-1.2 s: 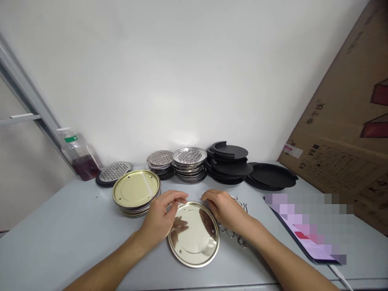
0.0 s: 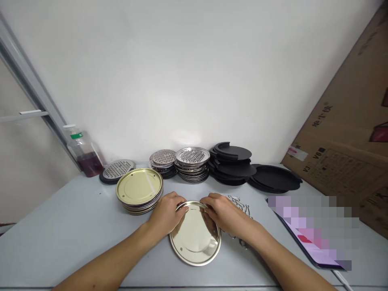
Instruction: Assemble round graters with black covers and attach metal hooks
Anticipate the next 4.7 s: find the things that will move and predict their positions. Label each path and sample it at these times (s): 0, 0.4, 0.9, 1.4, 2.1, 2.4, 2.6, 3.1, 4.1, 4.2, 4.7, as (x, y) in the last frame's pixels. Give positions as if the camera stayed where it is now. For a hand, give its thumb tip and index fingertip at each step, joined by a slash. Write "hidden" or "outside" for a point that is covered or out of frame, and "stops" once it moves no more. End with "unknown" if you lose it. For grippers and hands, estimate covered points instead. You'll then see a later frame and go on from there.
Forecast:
small spiked metal grater disc: (163, 157) (163, 157) (163, 157) (163, 157) (163, 157) (165, 157) (164, 164) (197, 229) (195, 226) stops
left hand: (186, 206)/(188, 205) (183, 202)/(186, 207) (181, 204)/(188, 205) (178, 190)/(183, 188) (166, 163)/(167, 162) (165, 162)/(164, 160) (166, 178)/(164, 176) (198, 261)/(200, 250) (173, 260)/(188, 204) (173, 259)/(189, 204) (174, 267)/(187, 206)
right hand: (210, 208)/(206, 214) (210, 210)/(204, 215) (208, 209)/(203, 214) (209, 210)/(202, 213) (196, 262)/(184, 208) (197, 260)/(185, 211) (199, 220)/(192, 199) (208, 202)/(199, 193) (198, 249)/(192, 216) (197, 254)/(190, 218) (200, 252)/(193, 217)

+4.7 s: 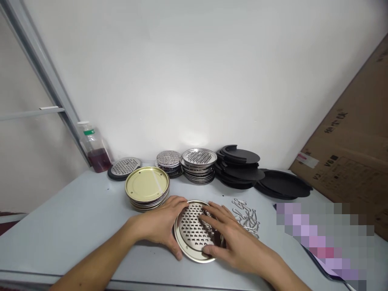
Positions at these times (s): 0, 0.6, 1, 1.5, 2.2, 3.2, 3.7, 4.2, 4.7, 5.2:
perforated silver grater lid: (199, 157) (199, 157) (199, 157) (199, 157) (199, 157) (199, 157) (200, 157) (200, 159) (209, 185) (203, 204)
left hand: (180, 265)/(193, 206) (180, 265)/(194, 207) (181, 264)/(196, 208) (181, 265)/(198, 209) (180, 265)/(197, 208) (184, 256)/(196, 203) (198, 164)/(200, 162) (198, 158)/(199, 161) (184, 168)/(185, 169) (188, 190)/(188, 186)
right hand: (206, 253)/(199, 218) (207, 255)/(197, 222) (206, 255)/(198, 214) (206, 255)/(199, 212) stops

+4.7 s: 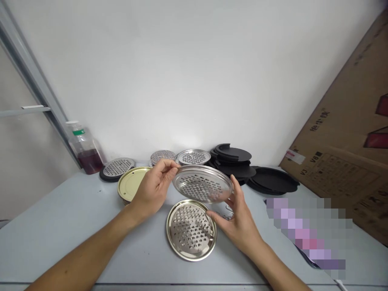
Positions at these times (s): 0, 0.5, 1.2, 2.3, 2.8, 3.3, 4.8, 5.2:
perforated silver grater lid: (203, 184) (197, 202) (193, 217) (193, 222) stops
left hand: (177, 168)/(178, 168) (181, 189)/(182, 185) (181, 237)/(179, 196) (180, 248)/(182, 198) unknown
right hand: (210, 208)/(231, 177) (212, 211)/(212, 186) (212, 243)/(205, 202) (210, 247)/(206, 208) (207, 248)/(203, 205) (207, 251)/(203, 205) (203, 262)/(199, 206) (205, 262)/(199, 206)

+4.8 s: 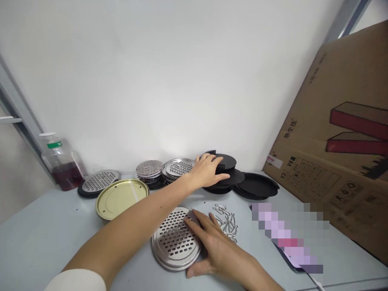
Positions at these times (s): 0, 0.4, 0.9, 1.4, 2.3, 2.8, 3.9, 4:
perforated silver grater lid: (177, 237) (177, 237) (177, 237) (178, 240) (185, 240) (216, 231) (190, 230) (188, 232)
round black plastic cover: (220, 161) (220, 161) (202, 187) (173, 202) (172, 207) (172, 213) (168, 231) (168, 232)
left hand: (229, 175)/(223, 158) (220, 168)/(222, 163) (188, 206)/(197, 198) (154, 220)/(163, 208) (159, 219)/(165, 208) (162, 229)/(169, 217) (170, 270)/(178, 213) (170, 271)/(178, 217)
right hand: (188, 282)/(186, 219) (190, 283)/(186, 219) (188, 285)/(183, 219) (189, 283)/(183, 222) (192, 226)/(195, 200) (223, 206)/(219, 200) (202, 265)/(198, 215) (199, 267)/(196, 216)

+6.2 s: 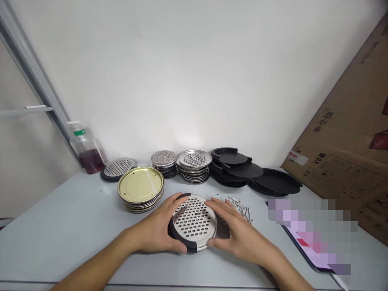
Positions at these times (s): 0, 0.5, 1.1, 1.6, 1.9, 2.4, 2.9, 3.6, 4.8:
perforated silver grater lid: (193, 221) (193, 221) (194, 221) (195, 210) (203, 191) hidden hidden hidden hidden
round black plastic cover: (184, 226) (185, 227) (185, 227) (187, 223) (190, 195) (193, 212) (192, 220) (193, 226) (191, 227)
left hand: (183, 255)/(187, 197) (182, 264)/(191, 207) (183, 263)/(192, 208) (189, 241)/(193, 203) (192, 200)/(195, 189) (181, 210)/(183, 183) (180, 251)/(188, 197) (189, 265)/(190, 199) (221, 216)/(221, 214)
right hand: (210, 245)/(205, 202) (211, 254)/(204, 205) (211, 249)/(204, 206) (210, 226)/(206, 200) (209, 198)/(205, 184) (208, 203)/(203, 188) (203, 204)/(196, 194) (206, 201)/(198, 191) (232, 209)/(233, 212)

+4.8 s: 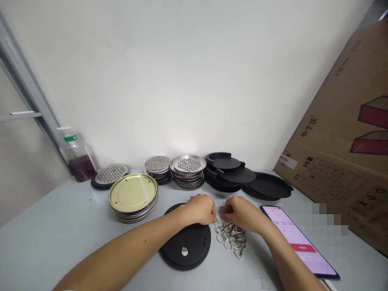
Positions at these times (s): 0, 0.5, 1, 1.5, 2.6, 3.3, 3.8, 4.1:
small metal hook: (216, 222) (210, 208) (182, 207) (184, 206) (183, 210) (185, 209) (182, 223) (181, 220)
small metal hook: (222, 211) (217, 210) (210, 208) (190, 207) (187, 210) (190, 207) (189, 223) (187, 222)
left hand: (215, 222)/(215, 220) (206, 210)/(211, 207) (182, 208)/(186, 209) (186, 205)/(187, 213) (185, 214)/(185, 217) (182, 215)/(188, 211) (183, 229)/(187, 220) (181, 225)/(181, 213)
right hand: (227, 215)/(227, 218) (229, 218)/(221, 217) (213, 210)/(209, 212) (192, 207)/(191, 210) (190, 213)/(185, 210) (195, 211)/(189, 209) (194, 222)/(189, 223) (194, 222)/(188, 224)

